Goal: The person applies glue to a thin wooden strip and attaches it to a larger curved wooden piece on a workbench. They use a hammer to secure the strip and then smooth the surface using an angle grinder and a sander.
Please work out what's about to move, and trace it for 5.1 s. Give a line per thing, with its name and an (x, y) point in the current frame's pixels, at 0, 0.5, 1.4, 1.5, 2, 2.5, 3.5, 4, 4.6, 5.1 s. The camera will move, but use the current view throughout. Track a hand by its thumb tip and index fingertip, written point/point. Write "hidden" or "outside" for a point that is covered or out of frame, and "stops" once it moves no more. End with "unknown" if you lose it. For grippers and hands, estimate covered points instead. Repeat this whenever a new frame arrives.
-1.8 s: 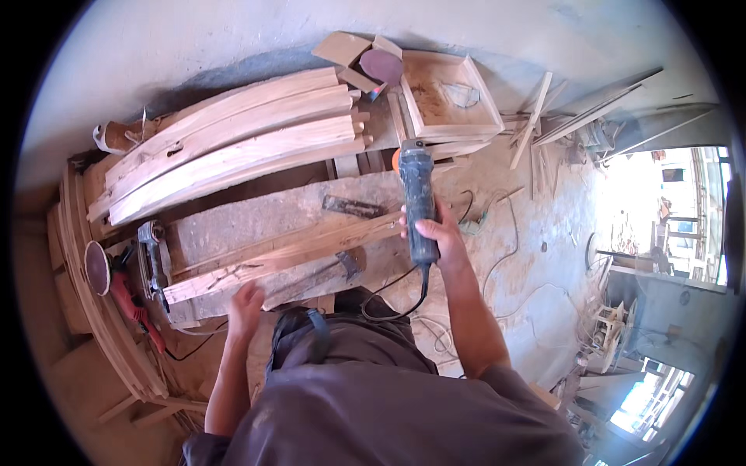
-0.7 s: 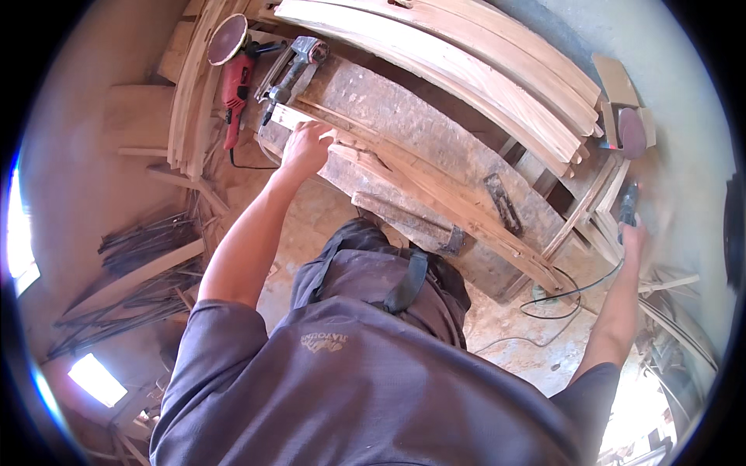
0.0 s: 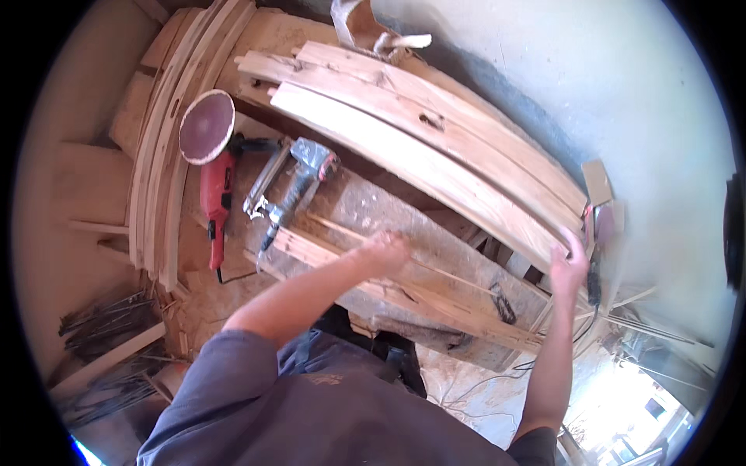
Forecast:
thin wooden strip: (399, 254) (271, 178) (267, 112) (267, 111) (256, 110) (270, 101) (310, 88) (292, 96) (257, 127) (311, 204)
glue brush: (387, 44) (401, 45) (402, 50) (405, 51) (395, 50) (409, 48) (391, 70) (392, 52) (404, 39) hidden
left hand: (400, 259)/(397, 253) (288, 201)/(291, 202) (279, 142)/(284, 157) (279, 140)/(287, 151) (272, 138)/(284, 139) (280, 133)/(292, 136) (324, 109)/(328, 126) (310, 113)/(317, 128) (267, 150)/(275, 158) (299, 214)/(300, 220)
right hand: (555, 245)/(563, 228) (431, 55)/(417, 44) (392, 49)/(401, 49) (397, 50)/(406, 47) (401, 55)/(400, 45) (433, 55)/(431, 57) (428, 84)/(428, 82) (431, 60)/(431, 58) (421, 40)/(424, 37) (422, 240)/(431, 227)

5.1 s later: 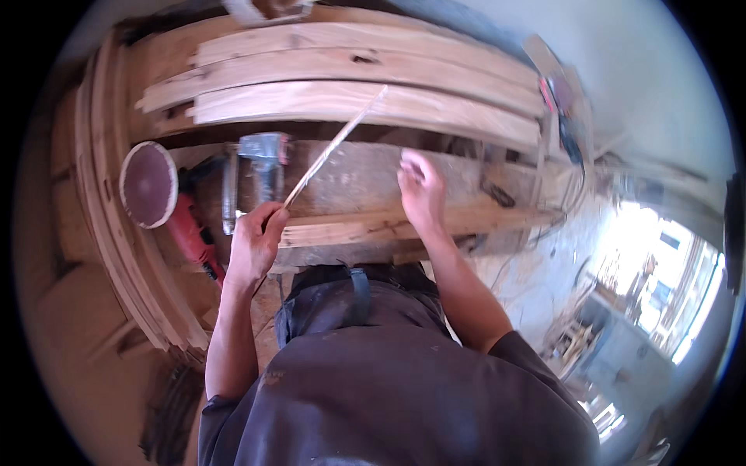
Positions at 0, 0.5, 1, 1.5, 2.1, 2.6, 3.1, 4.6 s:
thin wooden strip: (291, 198) (337, 237) (303, 220) (309, 209) (310, 210) (314, 208) (312, 210) (342, 207)
hatchet-style hammer with wooden handle: (441, 249) (441, 249) (437, 249) (447, 278) (425, 279) (426, 279) (427, 266) (430, 263)
left hand: (282, 212)/(285, 215) (338, 250)/(337, 243) (298, 232)/(299, 223) (306, 220)/(307, 214) (304, 220)/(307, 213) (309, 217)/(312, 210) (312, 218)/(311, 211) (351, 215)/(356, 217)
right hand: (402, 172)/(405, 156) (468, 253)/(472, 248) (434, 238)/(452, 244) (435, 273)/(436, 272) (401, 284)/(405, 285) (402, 285)/(406, 289) (405, 273)/(413, 268) (407, 270)/(416, 262)

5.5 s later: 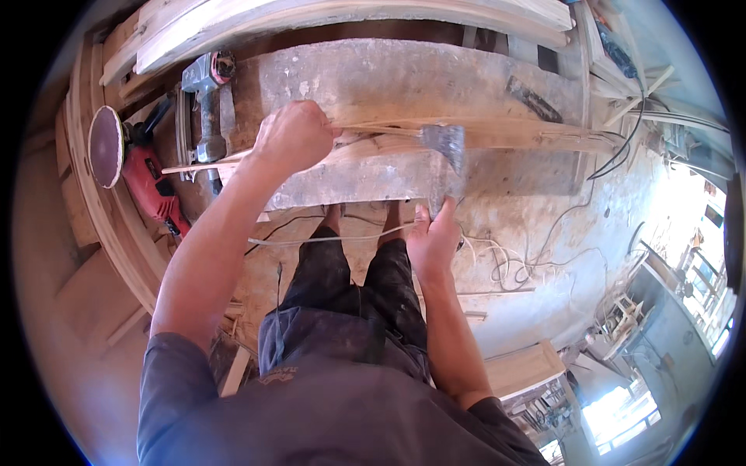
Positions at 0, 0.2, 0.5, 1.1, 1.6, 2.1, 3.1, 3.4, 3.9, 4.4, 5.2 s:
thin wooden strip: (329, 128) (325, 132) (312, 140) (340, 127) (340, 127) (340, 127) (367, 130) stops
hatchet-style hammer with wooden handle: (439, 181) (438, 175) (460, 200) (476, 171) (455, 165) stops
blue-grey pneumatic nail gun: (205, 107) (205, 107) (205, 107) (204, 107) (165, 124) (469, 227) (443, 191) (434, 192) (398, 180) (452, 214) (592, 193)
long curved wooden piece: (417, 136) (417, 136) (417, 136) (417, 136) (417, 136) (417, 136) (389, 136) (382, 135) (375, 135) (383, 135) (464, 131)
left hand: (324, 132)/(321, 135) (331, 135)/(320, 136) (305, 133)/(306, 113) (220, 126)/(217, 113) (189, 162)/(190, 133) (361, 222)/(369, 197) (324, 132)/(322, 133) (327, 133)/(322, 137) (327, 132)/(320, 138) (340, 151)/(333, 128) (330, 162)/(331, 132)
right hand: (419, 205)/(434, 194) (421, 204)/(431, 198) (453, 186)/(453, 191) (473, 158)/(465, 163) (379, 188)/(388, 178) (435, 238)/(453, 214) (437, 221)/(448, 201) (444, 227)/(457, 207) (426, 220)/(436, 221) (474, 232)/(487, 210) (580, 187)/(586, 191)

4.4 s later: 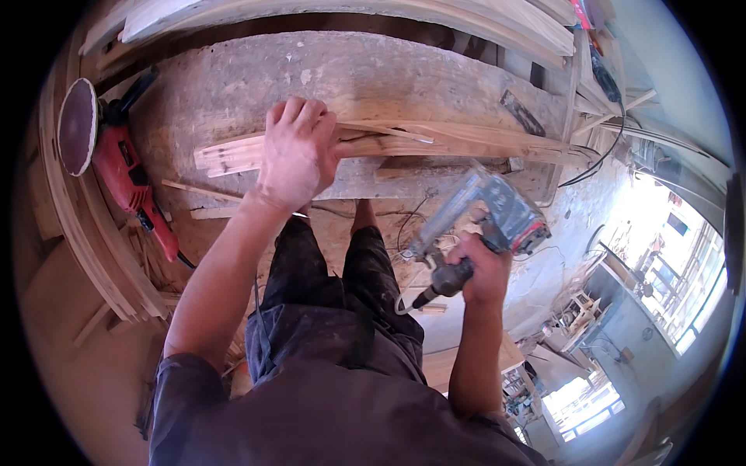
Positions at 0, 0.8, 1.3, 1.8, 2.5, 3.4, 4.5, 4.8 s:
hatchet-style hammer with wooden handle: (437, 169) (437, 169) (437, 169) (437, 169) (462, 205) (426, 171) (416, 173) (409, 165)
blue-grey pneumatic nail gun: (480, 227) (561, 202) (595, 145) (561, 142) stops
long curved wooden piece: (396, 137) (435, 134) (427, 132) (402, 135) (400, 134) (391, 134) (383, 134) (382, 133)
left hand: (340, 146)/(337, 122) (326, 156)/(334, 126) (322, 156)/(329, 127) (336, 157)/(341, 130) (334, 157)/(338, 132) (337, 155)/(338, 131) stops
right hand: (464, 234)/(475, 214) (550, 194)/(555, 198) (561, 144)/(573, 126) (452, 182)/(457, 179) (440, 205)/(447, 202) (412, 184)/(427, 176) (392, 185)/(408, 178) (391, 183)/(406, 179)

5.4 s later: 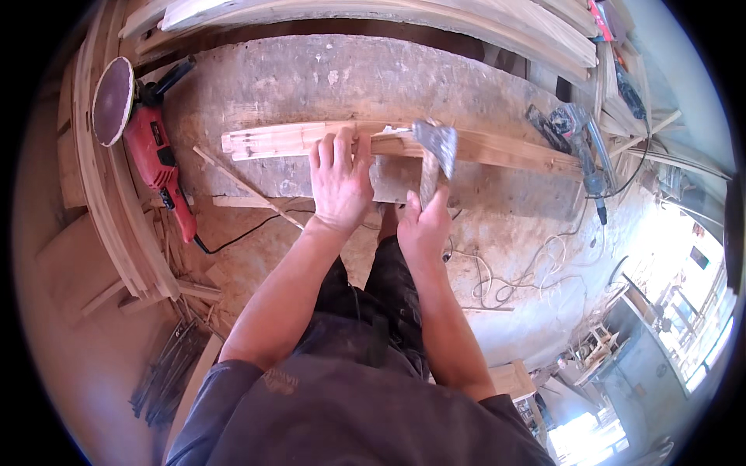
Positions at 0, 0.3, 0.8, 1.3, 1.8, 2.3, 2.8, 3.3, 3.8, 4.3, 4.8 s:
thin wooden strip: (385, 134) (383, 133) (388, 133) (387, 131) (373, 134) (352, 139) (344, 141) (346, 141) (343, 143) (370, 134) (370, 134)
hatchet-style hammer with wooden handle: (430, 179) (433, 174) (445, 188) (426, 168) (405, 169) (392, 170) (360, 180) (348, 182) (333, 185) (430, 212) (327, 154)
left hand: (365, 161)/(366, 132) (356, 172)/(365, 134) (358, 171)/(369, 131) (361, 167)/(368, 130) (352, 167)/(357, 137) (320, 154)/(317, 129) (331, 159)/(321, 139) (336, 154)/(325, 154) (337, 152)/(327, 155) (331, 158)/(323, 151) (318, 114)/(312, 112)
right hand: (411, 195)/(426, 187) (415, 188)/(429, 183) (418, 184)/(434, 179) (411, 179)/(425, 175) (398, 187)/(411, 180) (392, 187)/(406, 178) (381, 193)/(396, 183) (372, 193)/(387, 183) (365, 196)/(378, 187) (453, 183)/(446, 183) (576, 159)/(588, 144)

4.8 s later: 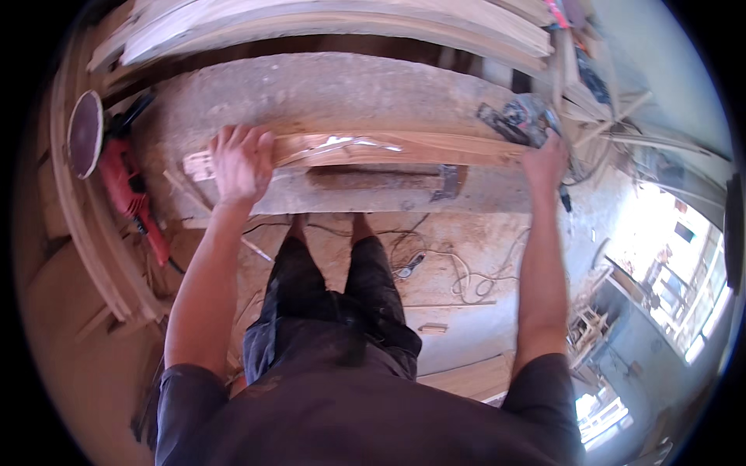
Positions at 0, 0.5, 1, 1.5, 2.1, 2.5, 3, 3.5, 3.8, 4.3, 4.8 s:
hatchet-style hammer with wooden handle: (390, 179) (390, 179) (390, 179) (390, 179) (390, 179) (390, 179) (390, 179) (394, 171) (393, 230) (333, 194) (395, 203)
blue-grey pneumatic nail gun: (539, 130) (555, 164) (395, 201) (399, 197) (387, 195) (455, 169) (462, 127) (468, 129) (468, 129) (468, 129) hidden
long curved wooden piece: (364, 147) (357, 147) (360, 142) (352, 142) (345, 141) (343, 144) (336, 144) (334, 147) stops
left hand: (266, 136)/(262, 134) (276, 154)/(263, 132) (284, 156)/(269, 130) (287, 155)/(270, 136) (289, 155)/(271, 138) (288, 156)/(270, 139) (287, 165)/(273, 130) (276, 170)/(272, 143) (272, 167)/(271, 143) (279, 170)/(274, 163) (239, 125)/(234, 113)
right hand: (534, 147)/(545, 130) (542, 160)/(553, 152) (388, 215)/(395, 194) (389, 212)/(396, 195) (375, 211)/(381, 199) (439, 182)/(453, 168) (463, 158)/(471, 125) (380, 178)/(392, 173) (382, 231)/(387, 225) (326, 223)/(340, 212) (330, 230)/(342, 220)

